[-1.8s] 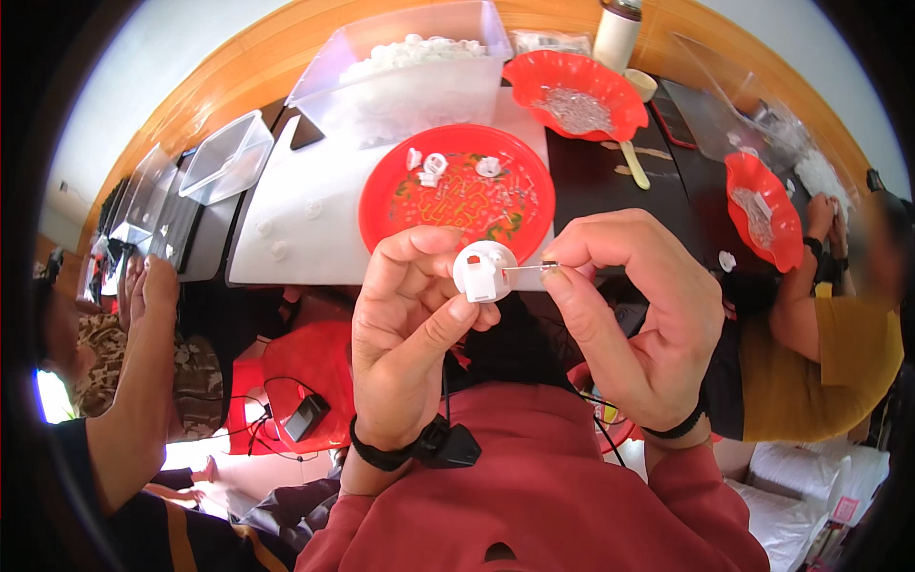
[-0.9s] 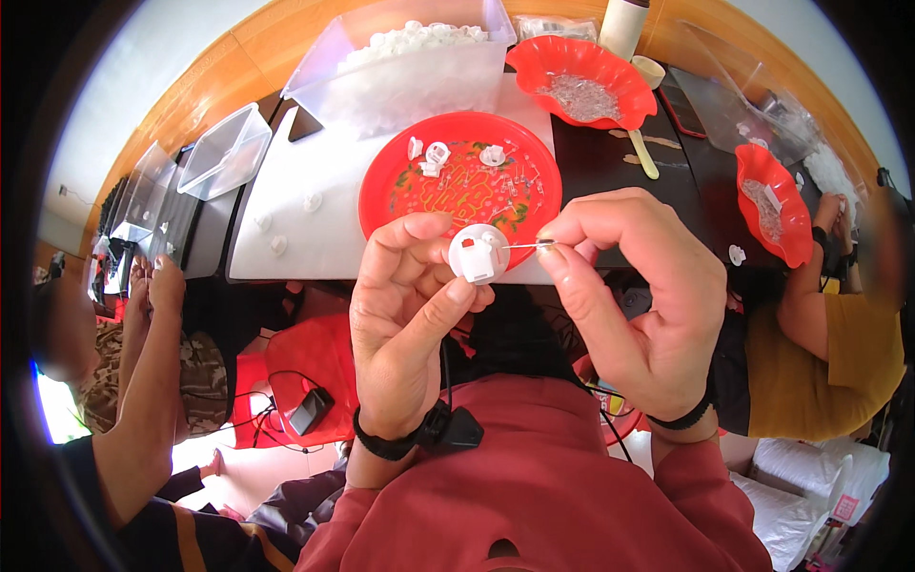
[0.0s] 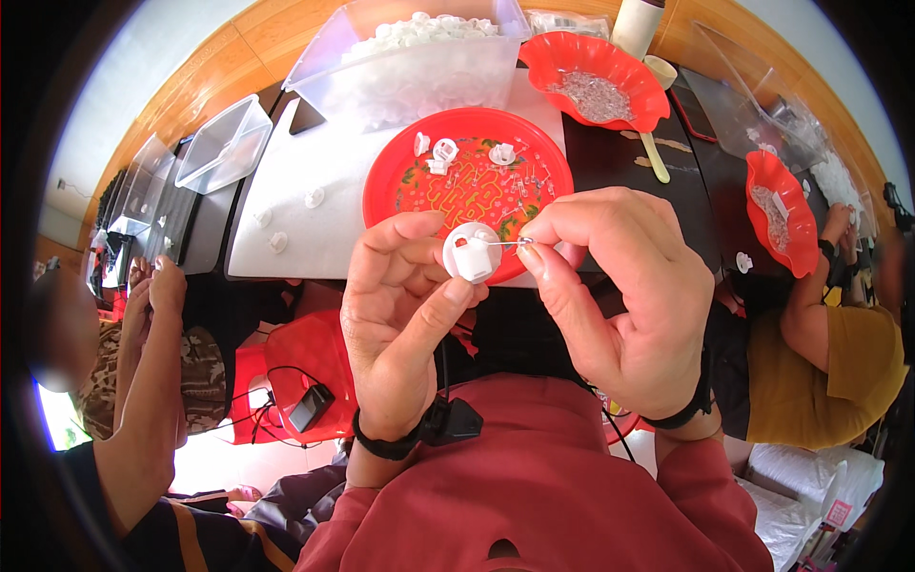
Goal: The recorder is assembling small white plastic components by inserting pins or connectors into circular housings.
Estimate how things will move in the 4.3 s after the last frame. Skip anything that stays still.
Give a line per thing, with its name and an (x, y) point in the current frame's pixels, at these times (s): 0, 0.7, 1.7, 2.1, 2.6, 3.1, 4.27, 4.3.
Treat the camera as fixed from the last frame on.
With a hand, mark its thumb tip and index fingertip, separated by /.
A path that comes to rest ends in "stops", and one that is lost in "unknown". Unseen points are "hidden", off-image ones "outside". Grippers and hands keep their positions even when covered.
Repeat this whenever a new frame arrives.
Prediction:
white circular plastic housing: (472, 253) (467, 257) (416, 174) outside outside outside outside outside
small metal wire pin: (510, 243) (494, 242) (584, 159) hidden outside outside hidden hidden
left hand: (459, 282)/(427, 215) (442, 284)/(429, 215) (395, 200)/(389, 150) outside outside outside outside outside
right hand: (551, 255)/(547, 241) (539, 250)/(533, 241) (621, 167)/(614, 139) unknown

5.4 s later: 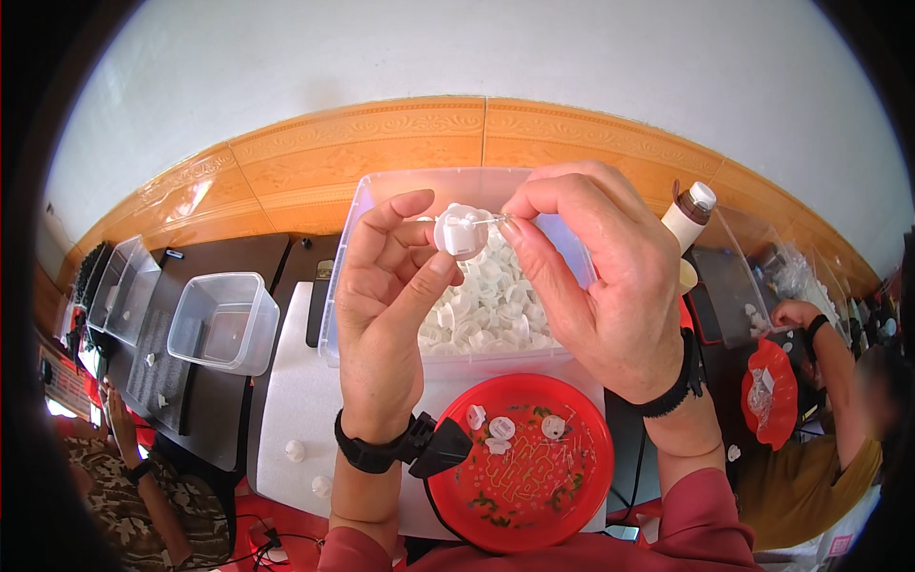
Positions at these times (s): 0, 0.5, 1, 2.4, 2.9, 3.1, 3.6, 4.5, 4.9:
white circular plastic housing: (460, 230) (466, 231) (463, 231) (502, 252) (522, 264) (526, 265) (539, 268) (528, 277) (528, 279)
small metal wire pin: hidden (497, 219) (494, 220) (541, 249) (549, 264) (551, 265) (561, 270) stops
left hand: (449, 257)/(426, 199) (452, 259)/(431, 201) (451, 258)/(433, 201) (495, 276)/(471, 214) (511, 283)/(495, 221) (516, 286)/(511, 233) (504, 276)/(517, 240) (501, 284)/(531, 240) (503, 285)/(531, 242)

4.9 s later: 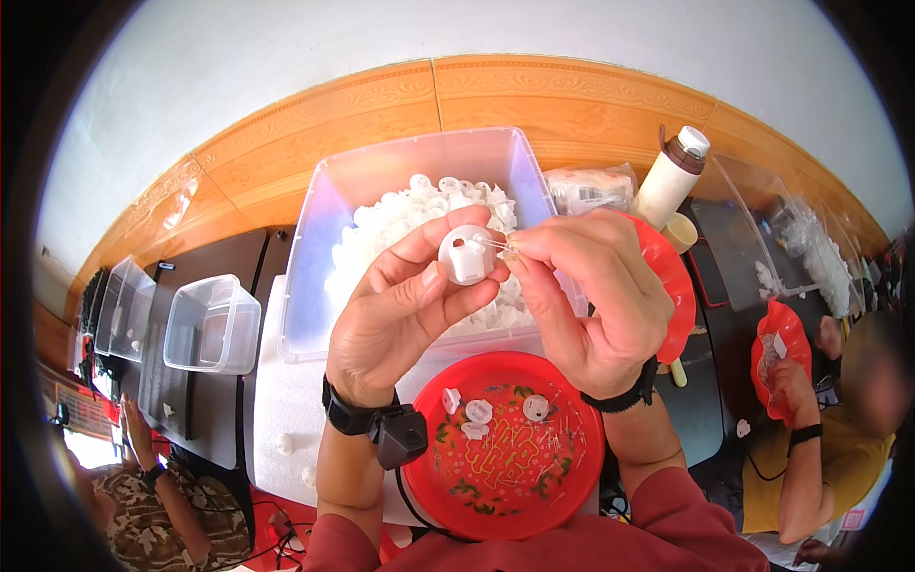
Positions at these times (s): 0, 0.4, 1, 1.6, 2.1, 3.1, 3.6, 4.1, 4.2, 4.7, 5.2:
white circular plastic housing: (466, 255) (470, 254) (471, 253) (470, 253) (467, 250) (459, 251) (458, 248) (456, 247) (440, 243) (505, 471) (346, 561)
small metal wire pin: (497, 245) (510, 241) (506, 246) (505, 248) (502, 246) (497, 249) (495, 246) (517, 226) (528, 231) (515, 395) (346, 543)
left hand: (430, 266)/(471, 211) (429, 263)/(473, 212) (434, 263)/(475, 210) (433, 260)/(474, 211) (430, 259)/(470, 208) (423, 261)/(465, 210) (430, 268)/(454, 204) (432, 268)/(451, 206) (410, 253)/(445, 207) (474, 431)/(520, 427) (324, 552)/(334, 528)
right hand: (523, 260)/(530, 240) (533, 257)/(542, 240) (527, 261)/(536, 246) (525, 263)/(533, 247) (527, 261)/(534, 245) (525, 264)/(530, 245) (523, 263)/(530, 246) (540, 248)/(549, 235) (553, 248)/(562, 231) (557, 407)/(562, 397) (364, 538)/(351, 541)

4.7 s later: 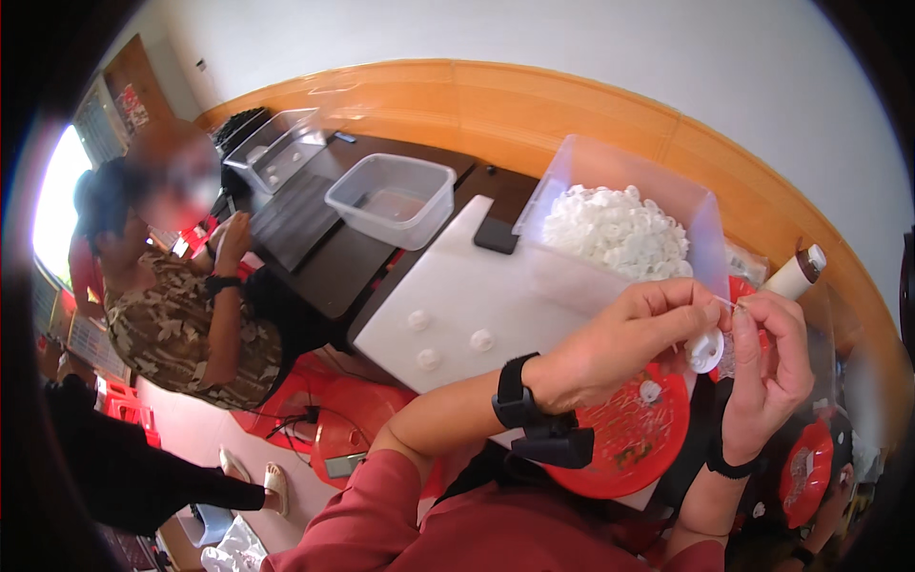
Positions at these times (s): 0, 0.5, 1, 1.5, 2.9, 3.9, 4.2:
white circular plastic housing: (703, 349) (520, 401) (530, 400) (619, 422) (633, 433) (632, 443) (636, 442)
small metal wire pin: (726, 302) (548, 375) (568, 397) (650, 427) (654, 433) stops
left hand: (710, 305)/(721, 322) (519, 377)/(539, 361) (556, 398)/(551, 394) (613, 428)/(620, 403) (617, 441)/(634, 415) (617, 439)/(622, 401) (619, 449)/(626, 403)
right hand: (743, 317)/(751, 306) (563, 380)/(565, 369) (574, 402)/(581, 390) (662, 436)/(667, 424) (666, 445)/(666, 432) (660, 445)/(647, 439) (669, 443)/(652, 437)

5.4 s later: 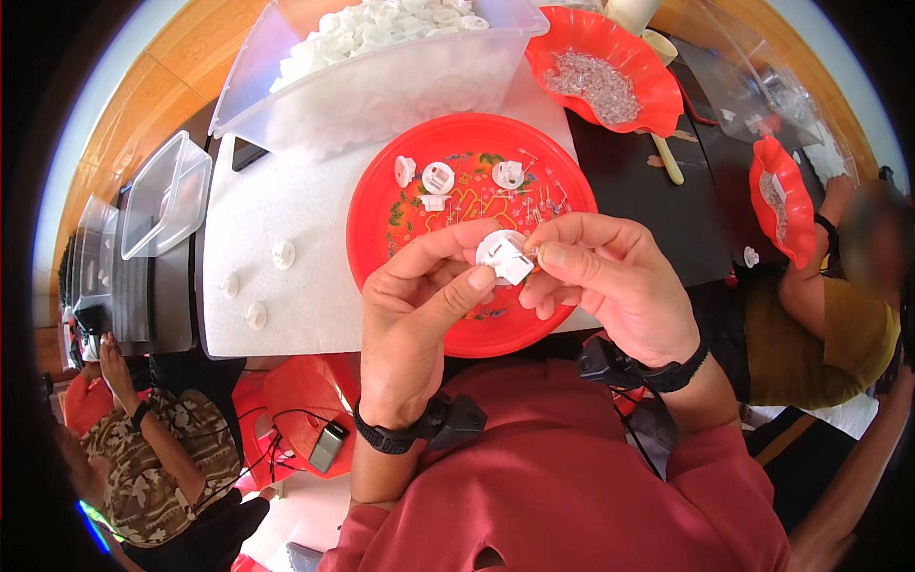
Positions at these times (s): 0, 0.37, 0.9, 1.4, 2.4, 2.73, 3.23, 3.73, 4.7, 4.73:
small metal wire pin: (530, 255) (536, 256) (533, 259) (537, 248) (551, 239) (550, 242) (551, 245) (550, 243) (544, 240) (543, 238)
left hand: (489, 277)/(484, 224) (495, 277)/(482, 213) (488, 274)/(484, 226) (502, 284)/(492, 227) (495, 272)/(495, 223) (490, 272)/(498, 225) (490, 267)/(495, 223) (479, 261)/(482, 215) stops
right hand: (557, 246)/(527, 248) (565, 249)/(532, 245) (562, 255)/(532, 250) (567, 244)/(535, 242) (575, 247)/(572, 228) (572, 250)/(569, 232) (575, 254)/(565, 232) (575, 249)/(557, 234) (567, 243)/(550, 235) (566, 244)/(550, 233)

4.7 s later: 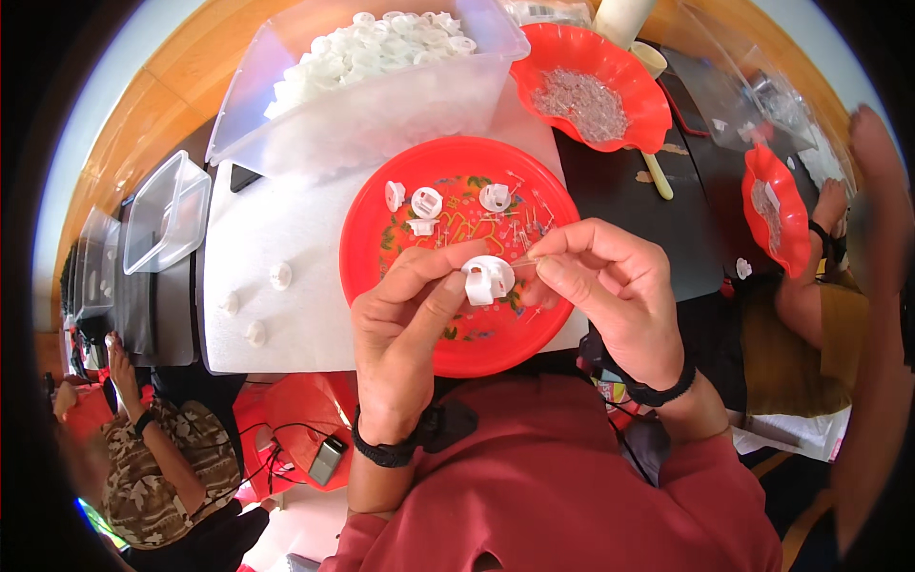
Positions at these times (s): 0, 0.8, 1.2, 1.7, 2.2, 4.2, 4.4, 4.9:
white circular plastic housing: (488, 279) (486, 278) (483, 280) (477, 278) (473, 278) (363, 242) (350, 238) (342, 230)
small metal wire pin: (522, 263) (510, 277) (502, 275) (495, 274) (489, 276) (350, 225) (340, 223) (345, 215)
left hand: (458, 280)/(473, 246) (456, 276)/(447, 232) (452, 276)/(438, 234) (446, 275)/(428, 232) (444, 275)/(426, 233) (353, 269)/(329, 225) (347, 263)/(315, 221) (342, 255)/(311, 214)
right hand: (543, 269)/(530, 257) (540, 282)/(542, 270) (531, 280)/(536, 271) (533, 279)/(524, 264) (522, 281)/(519, 264) (393, 212)/(363, 195) (382, 211)/(352, 195) (391, 210)/(356, 192)

